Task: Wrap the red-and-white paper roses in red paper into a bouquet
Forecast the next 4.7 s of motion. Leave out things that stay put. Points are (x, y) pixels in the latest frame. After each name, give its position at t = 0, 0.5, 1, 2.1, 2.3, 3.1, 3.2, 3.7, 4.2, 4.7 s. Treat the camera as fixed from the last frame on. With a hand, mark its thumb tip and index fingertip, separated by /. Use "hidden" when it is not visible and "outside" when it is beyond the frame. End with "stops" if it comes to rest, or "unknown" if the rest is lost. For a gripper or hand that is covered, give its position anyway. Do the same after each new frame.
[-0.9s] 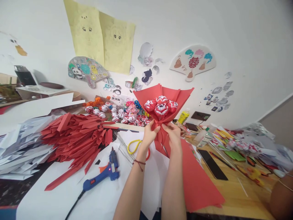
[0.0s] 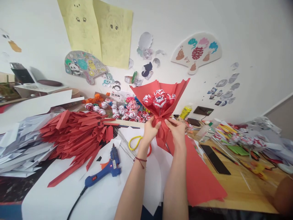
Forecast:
left hand: (161, 122)/(160, 117) (161, 121)/(156, 113) (161, 119)/(157, 112) (161, 118)/(158, 113) (162, 119)/(158, 112) (160, 119)/(157, 112) stops
right hand: (165, 120)/(166, 118) (164, 120)/(166, 117) (163, 118)/(167, 115) (170, 117)/(170, 115) (171, 116)/(170, 117) (171, 118)/(172, 117) (171, 118)/(173, 118) (168, 120)/(170, 118) (167, 121)/(167, 121) (168, 118)/(169, 118)

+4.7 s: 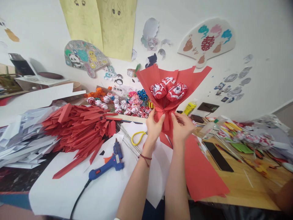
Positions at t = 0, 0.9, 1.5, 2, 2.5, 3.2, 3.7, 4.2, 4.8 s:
red paper-wrapped rose bouquet: (168, 102) (169, 103) (168, 102) (168, 102) (168, 102) (170, 102) (166, 102) (175, 107) (179, 112)
left hand: (165, 114)/(159, 107) (164, 115)/(159, 107) (164, 114)/(157, 107) (164, 114)/(159, 107) (164, 114)/(159, 108) (167, 115)/(162, 108) (169, 115)/(168, 112) (171, 121)/(167, 128) (166, 128)/(165, 129)
right hand: (174, 114)/(174, 114) (175, 115)/(181, 109) (175, 112)/(179, 110) (175, 111)/(176, 110) (174, 111)/(176, 110) (169, 113)/(177, 111) (174, 115)/(176, 108) unknown

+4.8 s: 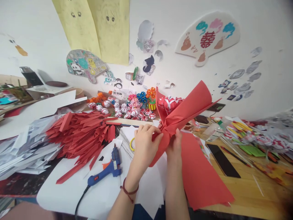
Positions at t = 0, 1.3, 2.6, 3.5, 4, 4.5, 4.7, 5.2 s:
red paper-wrapped rose bouquet: (174, 117) (169, 116) (169, 115) (169, 116) stops
left hand: (161, 135)/(160, 136) (160, 133)/(161, 131) (158, 130)/(159, 131) (156, 134)/(157, 135) (156, 132)/(157, 133) stops
right hand: (176, 127)/(163, 125) (165, 131)/(162, 128) (158, 134)/(160, 127) (159, 134)/(160, 131) (158, 134)/(159, 130) stops

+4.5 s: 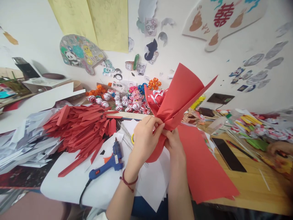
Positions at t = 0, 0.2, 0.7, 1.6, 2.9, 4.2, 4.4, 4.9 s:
red paper-wrapped rose bouquet: (170, 109) (171, 109) (172, 109) (171, 109) hidden (142, 116) (142, 117) (139, 118)
blue hot glue gun: (114, 161) (114, 161) (114, 161) (114, 161) (114, 159) (115, 162) (115, 163) (119, 165)
left hand: (162, 125)/(162, 126) (161, 124)/(161, 126) (161, 125)/(160, 125) (161, 125)/(158, 125) (108, 166)/(109, 153) (105, 172)/(116, 156) (105, 171)/(115, 156) (107, 170)/(118, 155)
right hand: (159, 129)/(162, 124) (159, 129)/(162, 123) (159, 129)/(162, 123) (165, 127)/(162, 123) unknown

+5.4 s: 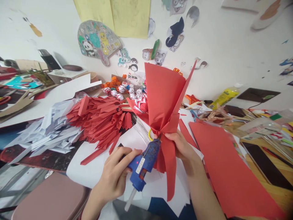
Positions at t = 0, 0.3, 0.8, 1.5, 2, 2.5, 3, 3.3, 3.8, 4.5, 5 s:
left hand: (129, 168)/(140, 152) (128, 165)/(140, 151) (125, 166)/(138, 152) (127, 171)/(138, 153) (125, 171)/(137, 154) (127, 173)/(139, 155) (127, 172)/(139, 154) (126, 172)/(138, 155) (127, 172)/(138, 155) (128, 171)/(138, 154) (128, 174)/(137, 156)

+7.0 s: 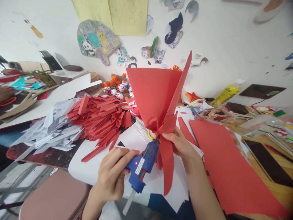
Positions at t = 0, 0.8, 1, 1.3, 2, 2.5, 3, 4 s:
blue hot glue gun: (141, 165) (140, 165) (142, 165) (142, 167) (139, 165) (135, 158) (135, 154) (135, 152)
left hand: (127, 171)/(137, 154) (126, 170)/(136, 153) (126, 171)/(137, 154) (126, 173)/(137, 154) (125, 171)/(136, 154) (122, 168)/(133, 154) (126, 165)/(134, 152) (126, 159)/(134, 153)

